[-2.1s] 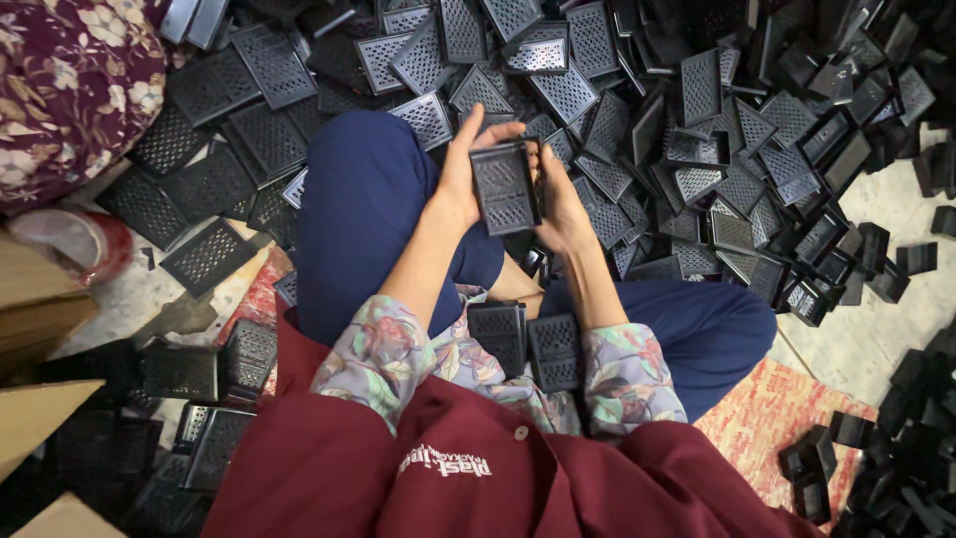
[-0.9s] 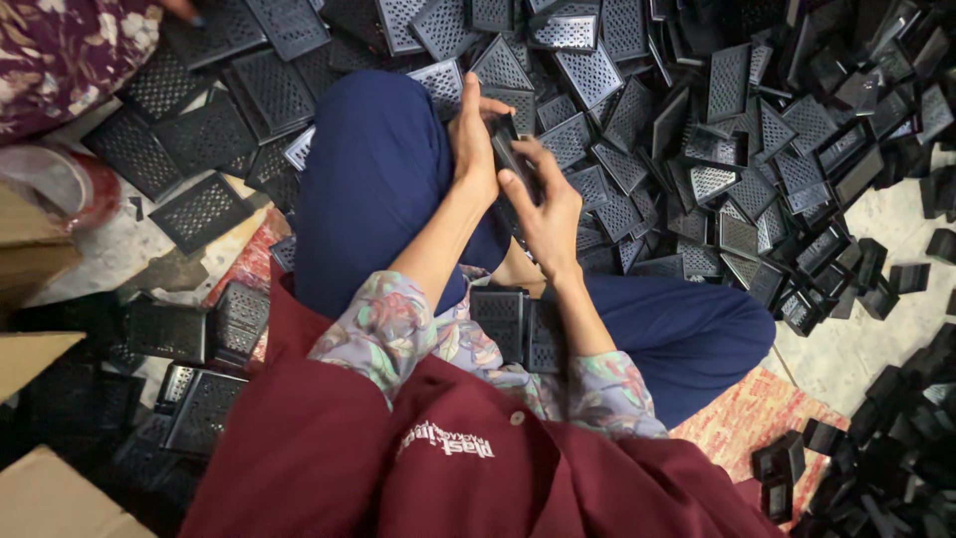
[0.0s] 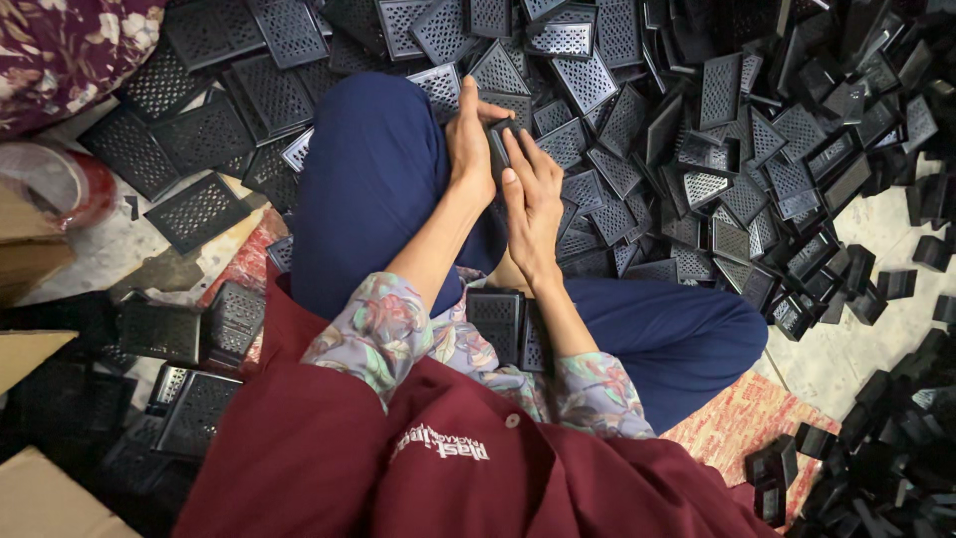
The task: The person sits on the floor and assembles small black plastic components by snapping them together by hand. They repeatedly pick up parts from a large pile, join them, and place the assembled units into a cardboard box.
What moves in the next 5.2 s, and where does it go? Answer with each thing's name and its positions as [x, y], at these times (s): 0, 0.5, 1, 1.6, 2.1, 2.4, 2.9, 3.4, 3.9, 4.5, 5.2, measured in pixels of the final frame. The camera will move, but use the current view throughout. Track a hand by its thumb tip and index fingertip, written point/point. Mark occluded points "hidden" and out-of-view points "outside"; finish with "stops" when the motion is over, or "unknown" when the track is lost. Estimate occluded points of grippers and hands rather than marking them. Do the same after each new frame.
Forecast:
black plastic case: [503, 151] [493, 156] [498, 158] [566, 315] [554, 354] [517, 351] [504, 309] hidden hidden hidden hidden
black plastic case: [493, 324] [493, 324] [493, 324] [493, 324] [505, 301] [506, 299] hidden hidden hidden hidden hidden
left hand: [464, 81]/[496, 116] [471, 83]/[504, 122] [437, 67]/[473, 107] [493, 294]/[476, 267] [501, 306]/[487, 260] [512, 300]/[495, 264] [524, 234]/[480, 193] outside [316, 282]/[294, 267] [249, 403]/[226, 372] [275, 450]/[258, 417]
right hand: [510, 172]/[511, 138] [503, 172]/[506, 135] [488, 198]/[519, 144] [593, 292]/[591, 299] [564, 353]/[570, 294] [536, 364]/[537, 264] [520, 330]/[513, 219] outside [362, 236]/[340, 216] [371, 256]/[356, 254] [483, 207]/[469, 199]

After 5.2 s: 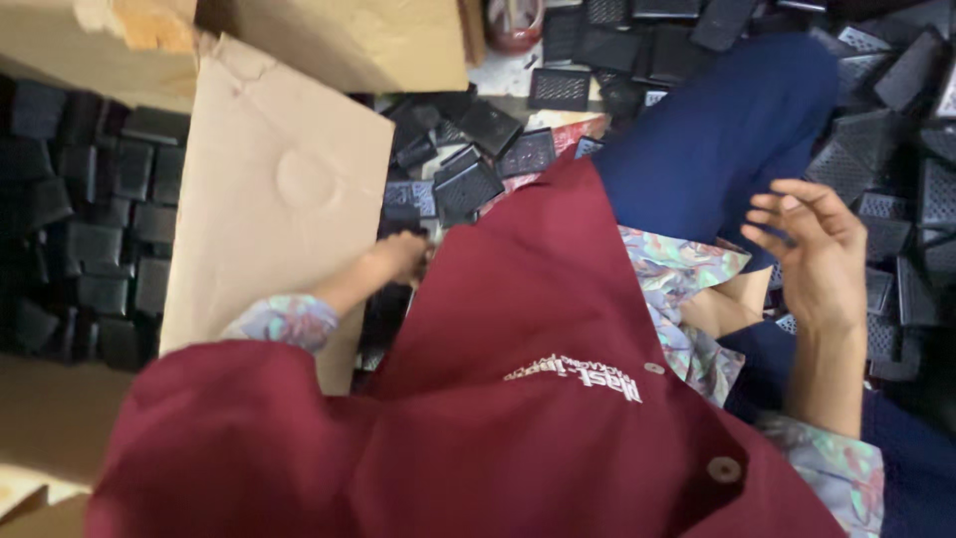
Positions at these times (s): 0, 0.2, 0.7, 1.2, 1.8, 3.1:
left hand: [420, 287]/[429, 259] [433, 282]/[423, 262] [421, 247]/[417, 228] unknown
right hand: [782, 198]/[773, 186] [732, 212]/[719, 200] [725, 221]/[721, 203] [705, 235]/[712, 212] [806, 267]/[831, 240] unknown

